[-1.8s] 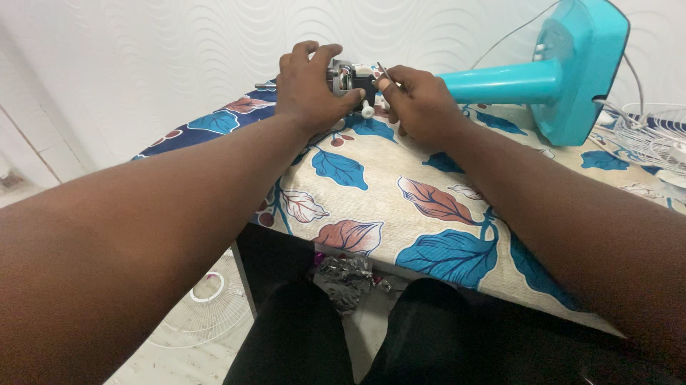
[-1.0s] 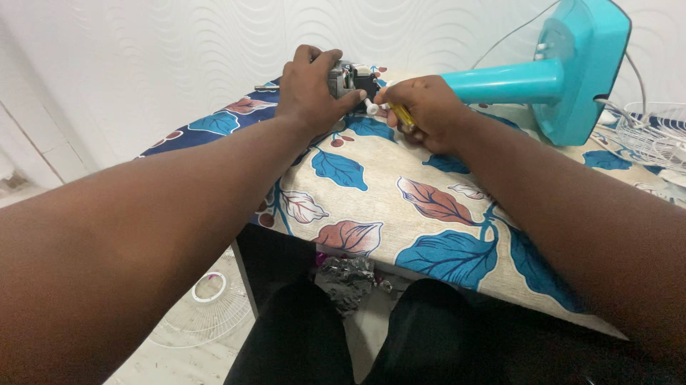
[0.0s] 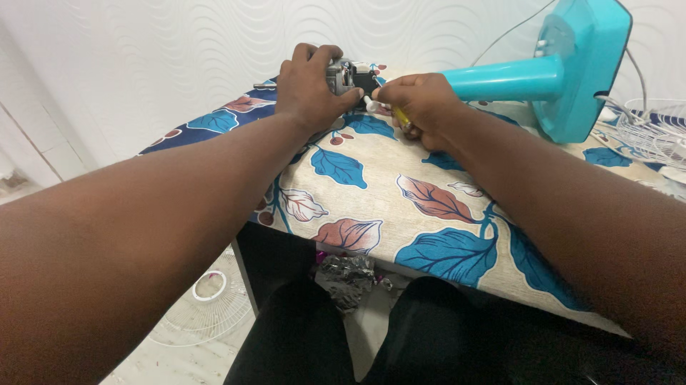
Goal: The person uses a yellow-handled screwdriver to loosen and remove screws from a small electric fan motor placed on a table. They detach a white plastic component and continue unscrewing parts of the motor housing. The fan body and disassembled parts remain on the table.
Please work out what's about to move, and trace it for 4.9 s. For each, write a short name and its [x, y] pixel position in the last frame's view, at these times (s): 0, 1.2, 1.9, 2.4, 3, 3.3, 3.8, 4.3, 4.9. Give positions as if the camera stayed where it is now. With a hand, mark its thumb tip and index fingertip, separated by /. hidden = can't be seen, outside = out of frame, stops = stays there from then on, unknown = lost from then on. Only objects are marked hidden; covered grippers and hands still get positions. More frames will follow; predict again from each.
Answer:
yellow-handled screwdriver: [399, 113] [394, 103] [396, 108] [394, 102] [399, 103] [397, 96] [392, 94] [387, 89] [382, 84]
right hand: [376, 96]/[380, 101] [382, 85]/[377, 98] [373, 85]/[381, 99] [382, 86]/[386, 95] [376, 86]/[388, 90] [394, 81]/[397, 87] [383, 81]/[393, 76] [380, 109]/[381, 89] [390, 90]/[400, 101]

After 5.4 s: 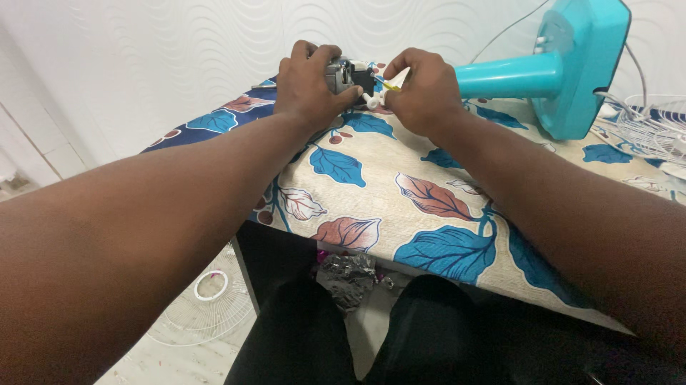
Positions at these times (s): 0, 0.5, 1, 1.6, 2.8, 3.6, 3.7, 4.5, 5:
left hand: [356, 95]/[338, 54] [356, 94]/[339, 53] [355, 94]/[338, 54] [355, 96]/[338, 55] [354, 95]/[337, 55] [354, 96]/[337, 55] [354, 96]/[338, 55] [351, 88]/[353, 55] [360, 87]/[347, 57]
right hand: [386, 100]/[391, 80] [386, 81]/[398, 77] [386, 93]/[388, 70] [385, 92]/[388, 61] [389, 84]/[395, 66] [383, 87]/[387, 66] [386, 87]/[379, 63] [386, 98]/[384, 92] [385, 91]/[390, 101]

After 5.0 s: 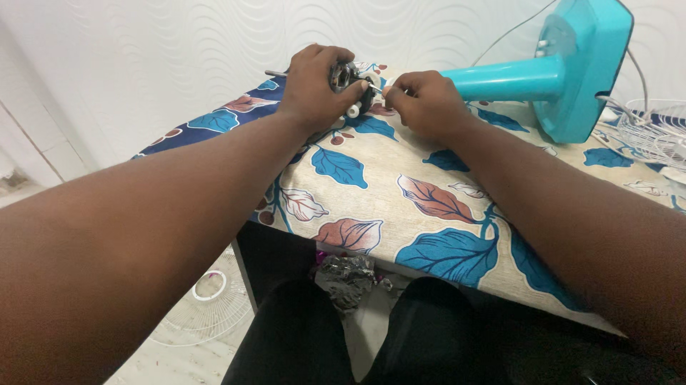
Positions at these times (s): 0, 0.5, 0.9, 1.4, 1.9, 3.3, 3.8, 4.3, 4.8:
yellow-handled screwdriver: [381, 92] [407, 87] [406, 89] [407, 90] [376, 88] [376, 92] hidden hidden hidden
left hand: [361, 88]/[348, 58] [360, 88]/[347, 57] [358, 88]/[349, 58] [358, 91]/[360, 67] [358, 92]/[362, 76] [355, 91]/[362, 76] [354, 92]/[360, 75] [354, 94]/[361, 76] [357, 94]/[362, 69]
right hand: [386, 92]/[391, 102] [389, 87]/[399, 90] [386, 89]/[396, 88] [383, 89]/[397, 88] [382, 90]/[396, 92] [382, 95]/[391, 99] [376, 94]/[386, 104] [373, 95]/[373, 108] [358, 79]/[371, 86]

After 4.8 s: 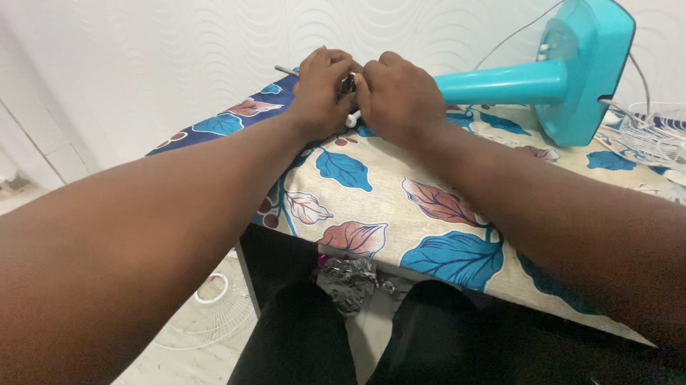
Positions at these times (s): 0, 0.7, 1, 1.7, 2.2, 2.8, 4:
right hand: [359, 80]/[372, 87] [383, 92]/[392, 93] [379, 91]/[388, 97] [360, 92]/[377, 113] [363, 97]/[384, 104] [364, 98]/[388, 107] [404, 91]/[399, 101]

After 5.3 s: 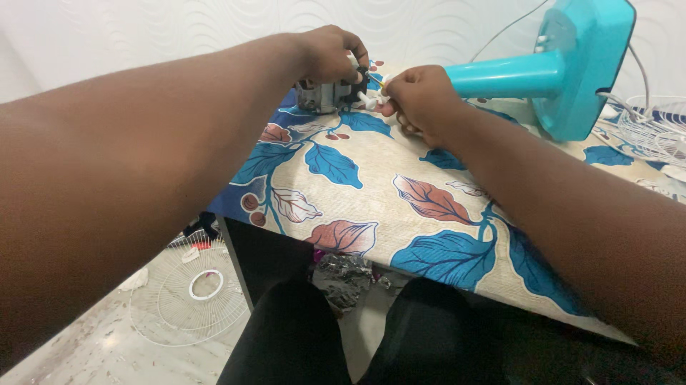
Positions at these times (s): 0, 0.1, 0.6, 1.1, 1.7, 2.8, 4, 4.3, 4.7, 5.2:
yellow-handled screwdriver: [384, 86] [390, 85] [389, 84] [390, 82] [389, 64] [380, 68] [379, 70] [377, 72] [381, 69] [383, 73]
left hand: [356, 81]/[362, 68] [356, 82]/[362, 68] [354, 80]/[360, 66] [353, 80]/[359, 66] [358, 83]/[357, 59] [358, 85]/[359, 49] [357, 84]/[360, 48] [359, 83]/[360, 46] [357, 84]/[357, 46] [353, 75]/[350, 61]
right hand: [386, 89]/[383, 94] [384, 94]/[391, 84] [383, 89]/[391, 83] [390, 93]/[387, 76] [372, 76]/[382, 80] [370, 79]/[379, 76] [367, 82]/[377, 76] [368, 78]/[378, 84] [370, 82]/[378, 79] [370, 91]/[378, 88]

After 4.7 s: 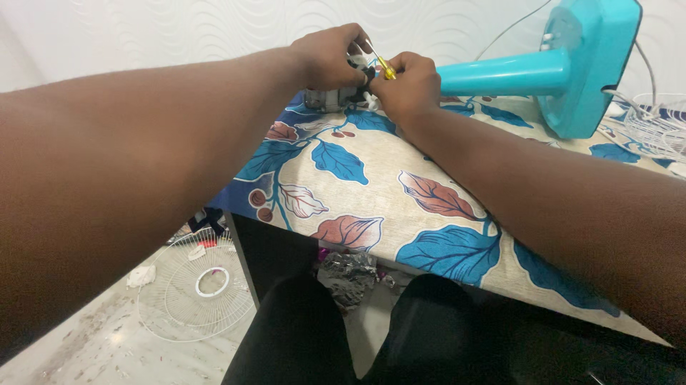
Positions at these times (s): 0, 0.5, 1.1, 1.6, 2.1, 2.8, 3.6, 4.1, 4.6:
yellow-handled screwdriver: [386, 68] [388, 72] [399, 74] [383, 76] [389, 78] [384, 77] [386, 78] [388, 73] [378, 81]
small metal screw: hidden hidden hidden hidden [354, 62] [269, 106] [263, 123] hidden hidden
left hand: [362, 83]/[362, 46] [357, 74]/[354, 60] [357, 92]/[358, 78] [364, 101]/[357, 95] [354, 80]/[347, 75] [265, 108]/[262, 101] [259, 123]/[258, 117] [320, 82]/[297, 39] [335, 107]/[322, 45]
right hand: [375, 81]/[383, 78] [374, 90]/[383, 87] [381, 87]/[383, 81] [370, 89]/[372, 90] [372, 89]/[372, 90] [369, 93]/[371, 93] [371, 95]/[371, 93] [378, 88]/[379, 89] [365, 94]/[372, 95]

